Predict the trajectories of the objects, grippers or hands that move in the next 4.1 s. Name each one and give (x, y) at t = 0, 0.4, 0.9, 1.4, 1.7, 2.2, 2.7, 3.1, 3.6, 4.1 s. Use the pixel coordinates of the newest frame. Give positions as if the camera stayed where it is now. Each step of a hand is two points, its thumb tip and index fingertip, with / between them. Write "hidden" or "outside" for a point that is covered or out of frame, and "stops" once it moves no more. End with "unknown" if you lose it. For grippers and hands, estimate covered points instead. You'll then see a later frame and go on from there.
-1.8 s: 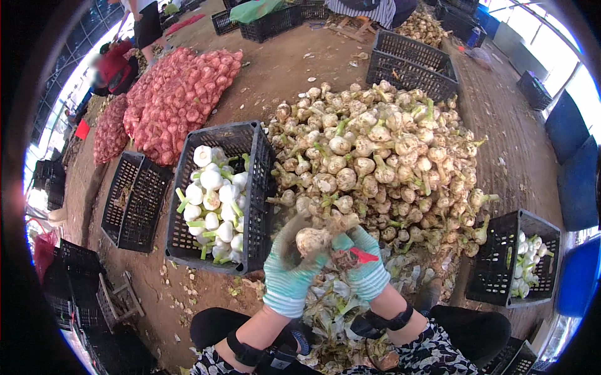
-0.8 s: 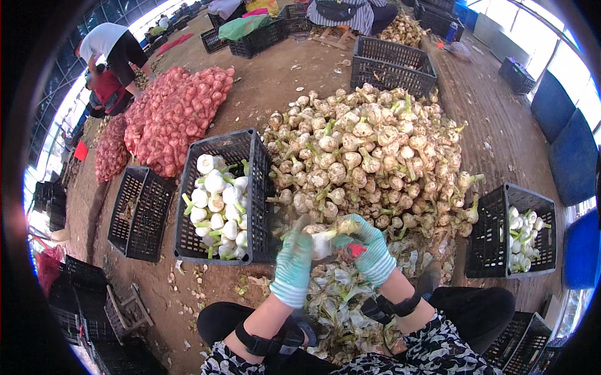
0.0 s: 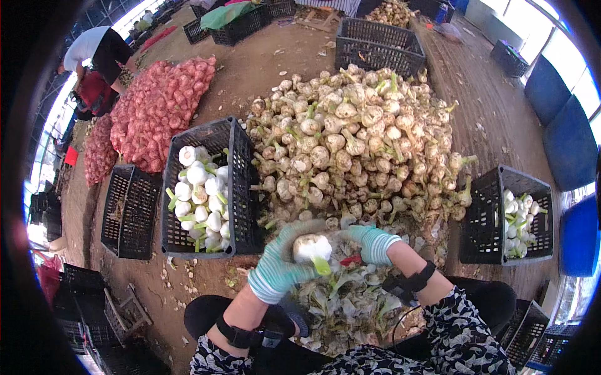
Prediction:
small red-handled knife: (350, 261) (368, 229) (370, 245) (357, 235) (366, 238) (361, 234) (348, 238) (345, 257) (475, 229) (396, 141)
garlic bulb with stalk: (311, 249) (324, 250) (329, 246) (326, 245) (325, 246) (323, 244) (307, 247) (316, 248) (455, 201) hidden
left hand: (326, 272)/(315, 224) (328, 268)/(322, 221) (334, 265)/(324, 222) (333, 263)/(320, 221) (329, 265)/(321, 221) (323, 260)/(313, 218) (297, 232)/(299, 204) (303, 225)/(318, 211) (354, 214)/(346, 197) (336, 216)/(337, 210)
right hand: (354, 232)/(346, 223) (345, 236)/(337, 230) (351, 239)/(349, 236) (349, 225)/(345, 222) (347, 237)/(337, 228) (349, 239)/(349, 227) (344, 232)/(341, 222) (343, 248)/(340, 226) (470, 200)/(458, 187) (401, 147)/(400, 144)

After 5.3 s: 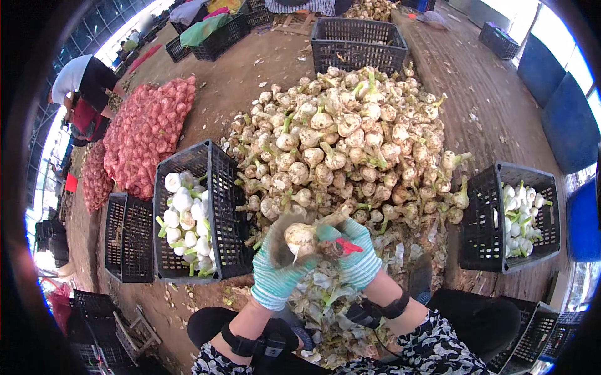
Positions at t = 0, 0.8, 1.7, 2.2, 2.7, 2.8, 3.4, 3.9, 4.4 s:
small red-handled knife: (347, 247) (348, 245) (350, 264) (362, 242) (352, 265) (349, 256) (349, 273) (348, 251) (359, 254)
garlic bulb with stalk: (301, 239) (296, 244) (301, 248) (315, 262) (319, 260) (320, 262) (292, 261) (310, 269) (316, 264)
left hand: (318, 258)/(293, 217) (313, 265)/(285, 220) (308, 261)/(295, 229) (324, 280)/(316, 234) (324, 278)/(316, 238) (320, 276)/(313, 238) (283, 245)/(287, 233) (302, 246)/(304, 249) (297, 233)/(308, 242)
right hand: (329, 231)/(325, 218) (321, 240)/(316, 225) (339, 255)/(335, 247) (340, 250)/(337, 232) (337, 262)/(340, 249) (338, 250)/(340, 242) (320, 248)/(321, 235) (335, 254)/(331, 245) (356, 249)/(351, 243)

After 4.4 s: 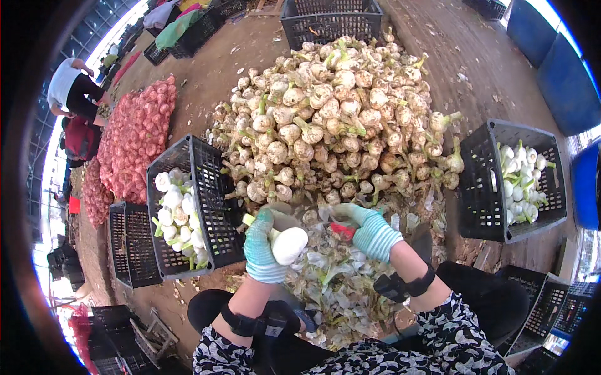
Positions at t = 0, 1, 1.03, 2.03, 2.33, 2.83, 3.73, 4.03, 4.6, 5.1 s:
small red-handled knife: (342, 230) (448, 111) (451, 115) (363, 242) (359, 260) (365, 207) (350, 231) (329, 266) (359, 254) (373, 202)
large garlic bulb with thick stalk: (438, 121) (410, 122) (408, 132) (304, 238) (298, 246) (318, 284) (312, 254) (296, 253) (293, 251) (284, 237)
left hand: (265, 215)/(280, 222) (356, 174)/(367, 178) (353, 171)/(368, 176) (258, 225)/(303, 210) (316, 265)/(303, 216) (307, 299)/(317, 242) (302, 261)/(301, 224) (288, 238)/(291, 223) (272, 232)/(294, 219) (258, 228)/(275, 206)
right hand: (337, 225)/(331, 219) (440, 109)/(433, 105) (439, 115)/(427, 112) (343, 232)/(341, 202) (353, 228)/(340, 215) (367, 212)/(364, 197) (338, 219)/(333, 208) (318, 245)/(319, 239) (325, 244)/(315, 232) (345, 204)/(340, 207)

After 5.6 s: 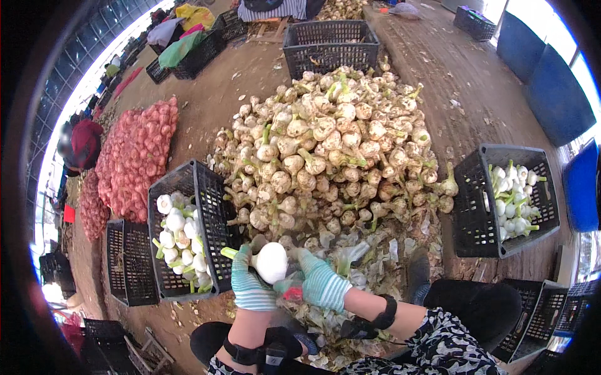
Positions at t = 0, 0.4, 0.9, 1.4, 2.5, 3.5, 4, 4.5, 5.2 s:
small red-handled knife: (294, 293) (306, 269) (319, 254) (313, 273) (325, 259) (312, 287) (323, 282) (346, 258) (318, 286)
large garlic bulb with thick stalk: (270, 262) (272, 251) (181, 243) (183, 252) hidden hidden hidden hidden hidden
garlic bulb with stalk: hidden hidden hidden hidden (279, 265) (280, 264) (283, 272) (293, 273) (298, 275)
left hand: (242, 245)/(253, 238) (248, 241)/(256, 234) (189, 237)/(169, 229) (227, 248)/(223, 235) (295, 280)/(263, 254) (293, 278)/(270, 243) (298, 288)/(282, 244) (300, 289)/(286, 248) (303, 290)/(290, 253)
right hand: (280, 274)/(282, 253) (296, 257)/(285, 258) (324, 247)/(332, 228) (319, 274)/(326, 263) (314, 243)/(298, 238) (310, 256)/(309, 249) (311, 256)/(301, 253) (321, 262)/(317, 248) (317, 270)/(319, 257)

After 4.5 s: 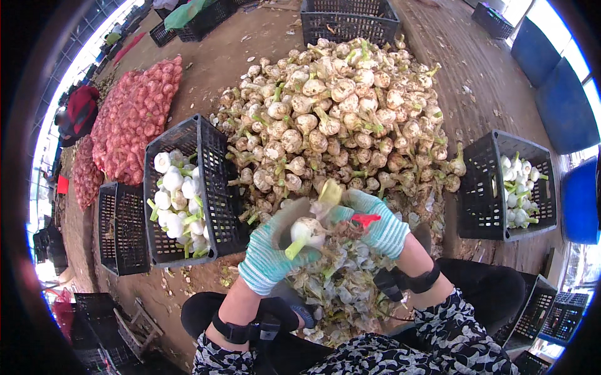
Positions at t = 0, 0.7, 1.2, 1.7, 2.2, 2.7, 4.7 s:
small red-handled knife: (363, 220) (332, 249) (345, 211) (453, 206) (328, 209) (351, 224) (348, 241)
garlic bulb with stalk: (307, 233) (312, 236) (279, 237) (411, 182) hidden hidden hidden
garlic bulb with stalk: hidden hidden hidden hidden hidden (306, 217) (319, 238)
left hand: (317, 251)/(304, 204) (318, 252)/(305, 211) (266, 216)/(282, 194) (302, 217)/(284, 188) (282, 217)/(280, 205) (280, 208)/(311, 206) (329, 257)/(318, 213)
right hand: (338, 223)/(333, 208) (332, 232)/(336, 217) (343, 216)/(345, 208) (414, 196)/(391, 166) (342, 196)/(338, 186) (331, 219)/(320, 208) (357, 221)/(356, 210)

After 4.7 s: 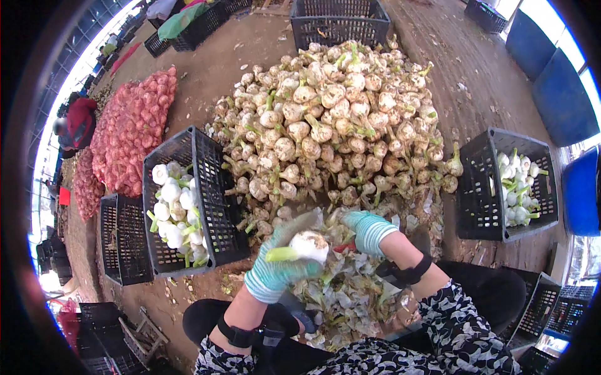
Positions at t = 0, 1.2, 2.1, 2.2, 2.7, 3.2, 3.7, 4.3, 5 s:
small red-handled knife: (344, 247) (343, 237) (353, 218) (356, 214) (335, 267) (347, 191) (281, 243) (334, 234) (321, 242)
garlic bulb with stalk: (309, 248) (316, 245) (303, 232) (306, 232) (302, 233) (320, 214) hidden hidden hidden
left hand: (319, 267)/(309, 223) (316, 258)/(307, 219) (289, 233)/(286, 219) (289, 234)/(287, 220) (279, 230)/(278, 211) (314, 257)/(319, 249) (323, 297)/(322, 291) (264, 243)/(266, 222) (287, 254)/(262, 226)
right hand: (351, 228)/(350, 216) (335, 233)/(335, 222) (342, 212)/(342, 212) (351, 201)/(350, 204) (314, 259)/(313, 207) (327, 197)/(322, 199) (290, 235)/(293, 224) (308, 228)/(303, 205) (301, 233)/(295, 218)

